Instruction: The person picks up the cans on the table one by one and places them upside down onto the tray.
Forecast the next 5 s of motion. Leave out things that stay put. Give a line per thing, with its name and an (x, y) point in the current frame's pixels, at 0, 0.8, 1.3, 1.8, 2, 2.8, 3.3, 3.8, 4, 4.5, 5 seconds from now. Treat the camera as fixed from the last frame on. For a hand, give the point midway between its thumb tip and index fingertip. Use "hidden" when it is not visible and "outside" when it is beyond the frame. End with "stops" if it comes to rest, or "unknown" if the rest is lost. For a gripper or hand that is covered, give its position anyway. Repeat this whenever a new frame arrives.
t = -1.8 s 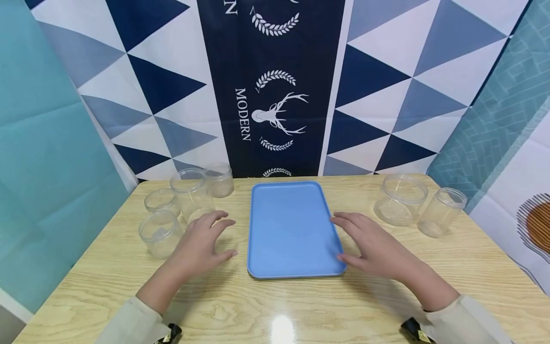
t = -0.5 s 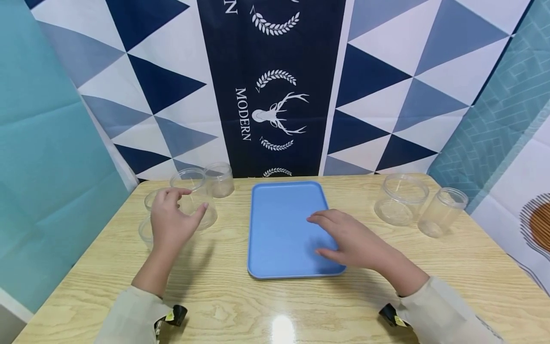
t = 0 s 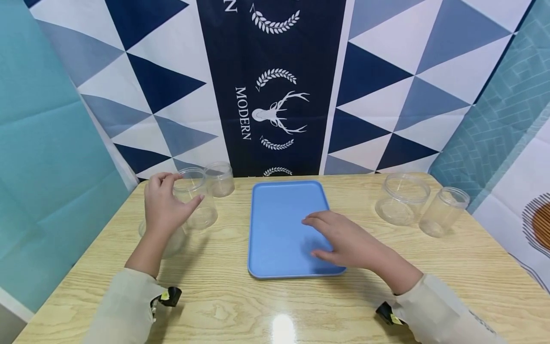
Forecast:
tall clear plastic can: (195, 198) (195, 198) (195, 198) (195, 198) (195, 198) (197, 196) (203, 196) (211, 193) (215, 192) (226, 189) (233, 188)
left hand: (200, 188) (208, 182) (210, 182) (211, 181) (212, 178) (210, 183) (215, 180) (222, 177) (225, 176) (236, 176) (243, 177)
right hand: (316, 238) (303, 242) (291, 246) (275, 245) (271, 247) (261, 243) (260, 242) (263, 241) (263, 240) (268, 235) (276, 227)

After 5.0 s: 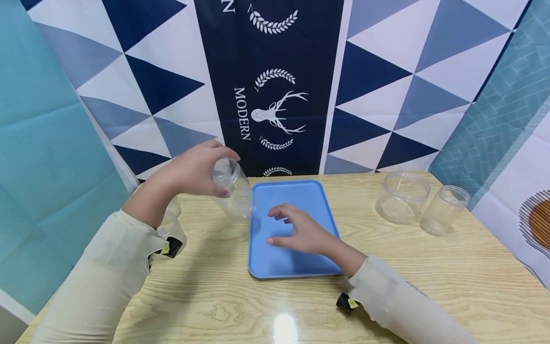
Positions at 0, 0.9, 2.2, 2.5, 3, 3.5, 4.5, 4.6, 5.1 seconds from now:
tall clear plastic can: (232, 189) (256, 191) (282, 195) (285, 194) (290, 193) (299, 189) (322, 178) (323, 177) (329, 174)
left hand: (242, 177) (258, 182) (280, 189) (283, 188) (287, 186) (273, 182) (251, 203) (251, 207) (256, 218)
right hand: (276, 228) (299, 209) (323, 188) (326, 187) (328, 187) (337, 186) (358, 178) (360, 177) (366, 173)

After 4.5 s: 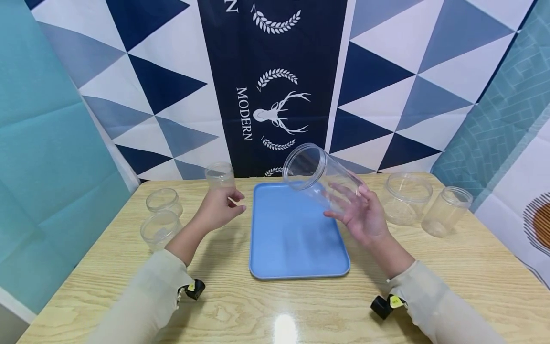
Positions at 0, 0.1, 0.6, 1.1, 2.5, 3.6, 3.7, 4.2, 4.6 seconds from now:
tall clear plastic can: (324, 179) (326, 178) (331, 174) (334, 173) (334, 164) (326, 168) (325, 169) (320, 173) (317, 175)
left hand: (252, 203) (253, 208) (257, 218) (262, 221) stops
right hand: (361, 178) (363, 177) (369, 174) (372, 167) (367, 147) (352, 147) (349, 148) (336, 149) (324, 153)

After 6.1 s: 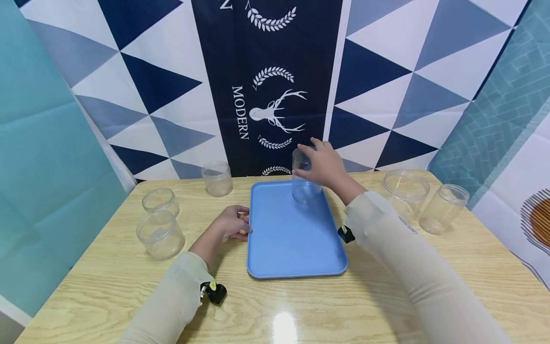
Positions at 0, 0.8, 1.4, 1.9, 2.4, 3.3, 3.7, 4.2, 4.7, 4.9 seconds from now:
left hand: (260, 221) (259, 221) (260, 217) (270, 217) (293, 226) (327, 237) (339, 233) (351, 234) (359, 233) (360, 232)
right hand: (305, 159) (314, 172) (333, 181) (352, 192) (372, 192) (397, 191) stops

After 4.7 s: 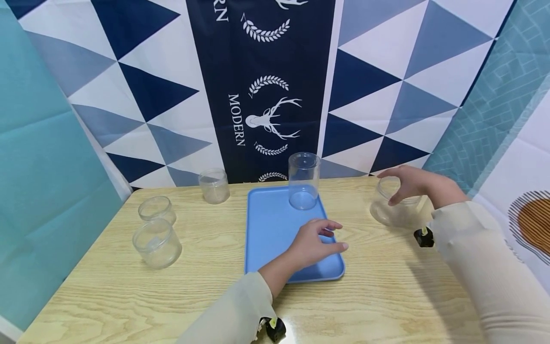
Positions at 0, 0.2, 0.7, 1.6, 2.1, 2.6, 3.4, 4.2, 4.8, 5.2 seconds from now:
wide clear plastic can: (396, 201) (396, 200) (392, 201) (377, 211) (361, 211) (348, 212) (319, 216) (301, 215) (284, 216) (277, 212)
left hand: (355, 236) (356, 235) (355, 231) (345, 226) (334, 223) (321, 220) (307, 210) (290, 209) (278, 206) (277, 204)
right hand: (392, 192) (392, 192) (387, 192) (375, 199) (367, 202) (363, 200) (346, 206) (342, 207) (343, 219) (341, 225)

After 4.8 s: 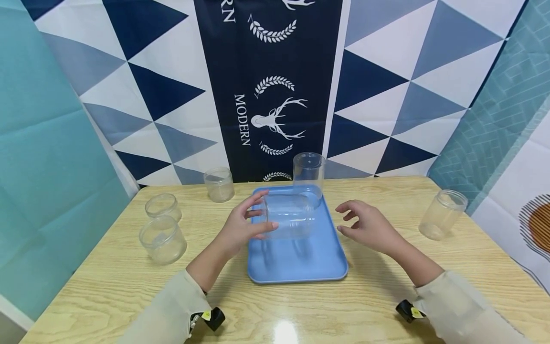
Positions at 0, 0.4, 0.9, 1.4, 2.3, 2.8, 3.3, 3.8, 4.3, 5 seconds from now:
wide clear plastic can: (288, 216) (281, 212) (278, 207) (275, 201) (273, 199) (271, 194) stops
left hand: (282, 206) (282, 204) (282, 198) (280, 193) (286, 189) (287, 183) stops
right hand: (348, 220) (346, 226) (346, 226) (344, 233) (344, 233) (344, 234) (344, 234) (344, 233) (344, 233) (340, 221)

